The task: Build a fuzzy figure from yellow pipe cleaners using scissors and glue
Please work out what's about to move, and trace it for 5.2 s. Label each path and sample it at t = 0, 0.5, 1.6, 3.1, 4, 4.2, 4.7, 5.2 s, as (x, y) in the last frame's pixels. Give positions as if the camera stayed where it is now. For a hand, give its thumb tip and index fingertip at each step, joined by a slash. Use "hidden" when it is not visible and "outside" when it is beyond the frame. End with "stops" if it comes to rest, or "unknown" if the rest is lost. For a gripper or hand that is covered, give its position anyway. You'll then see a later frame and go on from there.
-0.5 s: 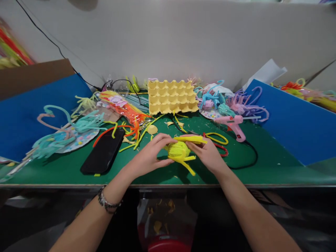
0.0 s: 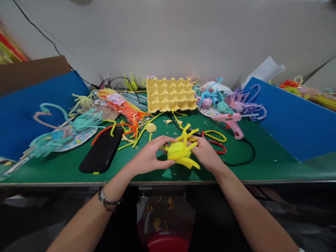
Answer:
yellow pipe cleaner figure body: (177, 151) (176, 150) (184, 157) (173, 144) (176, 145) (177, 144) (177, 144) (175, 151)
yellow pipe cleaner wing bundle: (186, 137) (183, 136) (198, 151) (176, 130) (179, 129) (180, 129) (183, 131) (184, 143)
left hand: (173, 161)/(177, 145) (174, 157)/(179, 139) (175, 160)/(182, 151) (176, 151)/(175, 140) (175, 152)/(171, 136) (176, 153)/(171, 137) (177, 153)/(172, 131) (177, 155)/(176, 141)
right hand: (179, 143)/(173, 142) (181, 138)/(176, 141) (196, 148)/(186, 143) (178, 149)/(175, 140) (179, 151)/(176, 137) (176, 153)/(176, 136) (175, 155)/(178, 135) (185, 166)/(178, 139)

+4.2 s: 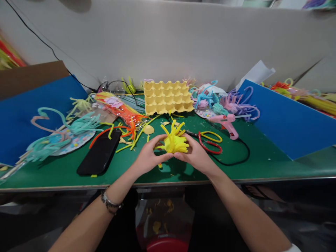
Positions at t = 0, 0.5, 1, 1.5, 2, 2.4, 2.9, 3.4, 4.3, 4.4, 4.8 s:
yellow pipe cleaner figure body: (174, 145) (173, 145) (172, 152) (171, 146) (170, 146) (168, 145) (163, 141) stops
yellow pipe cleaner wing bundle: (175, 130) (177, 132) (177, 143) (185, 139) (179, 144) stops
pink hot glue gun: (226, 122) (226, 122) (226, 122) (226, 122) (226, 122) (223, 118) (187, 124) (189, 126) (194, 124) (195, 124) (197, 122)
left hand: (173, 154)/(169, 138) (174, 153)/(169, 133) (174, 156)/(172, 143) (172, 153)/(169, 141) (172, 155)/(167, 141) (169, 151)/(164, 140) (167, 147)/(160, 139) stops
right hand: (173, 154)/(172, 137) (171, 156)/(175, 136) (181, 166)/(174, 140) (187, 143)/(184, 133) (227, 133)/(235, 126) (226, 126)/(228, 123) (190, 131)/(202, 123) (199, 134)/(200, 133) (202, 133)/(200, 129) (198, 133)/(200, 128) (198, 133)/(201, 125)

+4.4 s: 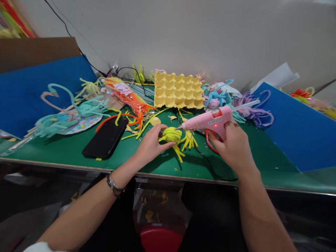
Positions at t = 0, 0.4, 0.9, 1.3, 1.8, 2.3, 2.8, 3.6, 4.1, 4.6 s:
yellow pipe cleaner figure body: (172, 135) (172, 135) (172, 135) (172, 135) (171, 135) (171, 132) (170, 133) (177, 142) (177, 145) (175, 145)
yellow pipe cleaner wing bundle: (189, 139) (189, 139) (189, 139) (189, 139) (189, 139) (189, 139) (189, 139) (192, 131) (185, 136) (182, 138)
pink hot glue gun: (215, 120) (215, 119) (213, 119) (213, 118) (210, 120) (245, 128) (240, 130) stops
left hand: (174, 142)/(168, 132) (173, 143)/(168, 131) (173, 143)/(168, 131) (174, 143)/(168, 131) (174, 143)/(168, 131) (173, 139)/(165, 128) (172, 139)/(165, 128) (179, 150)/(174, 138) (180, 152)/(173, 141) (178, 152)/(173, 142)
right hand: (209, 131)/(212, 126) (209, 131)/(213, 124) (213, 131)/(212, 124) (214, 131)/(212, 122) (212, 133)/(212, 125) (240, 134)/(241, 132) (209, 141)/(203, 131) (189, 132)/(186, 131) (185, 137)/(177, 135) (183, 140)/(175, 137)

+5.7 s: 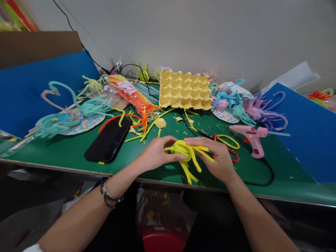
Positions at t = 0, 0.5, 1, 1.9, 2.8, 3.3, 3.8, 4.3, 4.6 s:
yellow pipe cleaner figure body: (182, 151) (184, 155) (188, 148) (191, 153) (190, 151) (192, 150) (190, 151) (189, 154) (189, 157)
yellow pipe cleaner wing bundle: (194, 149) (195, 144) (200, 136) (204, 140) (205, 141) (205, 141) (203, 142) (202, 147) (201, 150)
left hand: (186, 158)/(181, 148) (185, 155)/(180, 146) (185, 161)/(181, 135) (194, 168)/(186, 144) (193, 167)/(188, 142) (192, 166)/(188, 142) (189, 165)/(188, 142) (186, 167)/(187, 145) (186, 172)/(188, 149)
right hand: (194, 148)/(184, 146) (191, 144)/(185, 144) (192, 139)/(188, 137) (193, 140)/(188, 138) (195, 144)/(194, 142) (197, 139)/(195, 138) (197, 139)/(193, 143) (198, 142)/(192, 143) (198, 147)/(194, 151)

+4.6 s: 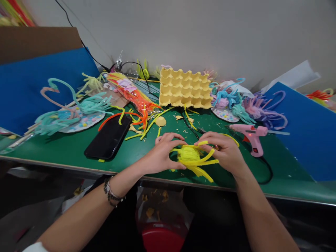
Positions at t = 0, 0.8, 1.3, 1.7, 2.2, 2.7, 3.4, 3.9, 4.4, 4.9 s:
yellow pipe cleaner figure body: (189, 155) (185, 146) (185, 141) (186, 143) (190, 146) (191, 152) (191, 153) (192, 154) (191, 148) (185, 148)
yellow pipe cleaner wing bundle: (201, 148) (193, 132) (193, 129) (197, 132) (201, 136) (203, 140) (203, 146) (205, 147) (203, 144) (194, 140)
left hand: (186, 170)/(188, 148) (185, 156)/(183, 141) (185, 153)/(180, 134) (187, 156)/(182, 136) (189, 160)/(184, 136) (185, 161)/(184, 140) (189, 165)/(185, 144) (190, 165)/(186, 143) (186, 158)/(187, 138) (184, 159)/(178, 145)
right hand: (198, 145)/(194, 149) (218, 130)/(207, 127) (186, 155)/(186, 132) (186, 155)/(190, 135) (189, 161)/(193, 136) (186, 166)/(188, 139) (187, 165)/(190, 145) (187, 166)/(189, 147) (188, 158)/(187, 138) (202, 157)/(214, 115)

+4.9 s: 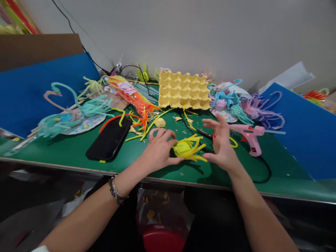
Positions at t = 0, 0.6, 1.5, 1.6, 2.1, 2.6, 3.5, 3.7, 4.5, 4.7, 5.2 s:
yellow pipe cleaner figure body: (184, 148) (189, 152) (190, 151) (190, 151) (191, 151) (193, 153) (193, 157) (194, 159) (197, 162) stops
yellow pipe cleaner wing bundle: (193, 140) (198, 146) (201, 148) (201, 148) (201, 148) (203, 147) (203, 145) (203, 146) (202, 146) (204, 146) (206, 146)
left hand: (183, 159)/(178, 146) (185, 162)/(183, 147) (187, 160)/(185, 147) (187, 160)/(185, 147) (188, 160)/(186, 147) (186, 162)/(187, 145) (185, 164)/(189, 148) (187, 167)/(190, 150) (189, 171)/(192, 153) stops
right hand: (200, 156)/(212, 115) (189, 159)/(189, 144) (191, 158)/(189, 145) (191, 158)/(190, 146) (191, 159)/(189, 146) (207, 151)/(197, 147) (200, 144)/(199, 148) (205, 138)/(201, 144) (200, 139)/(191, 150) (199, 145)/(196, 149) (204, 143)/(208, 148)

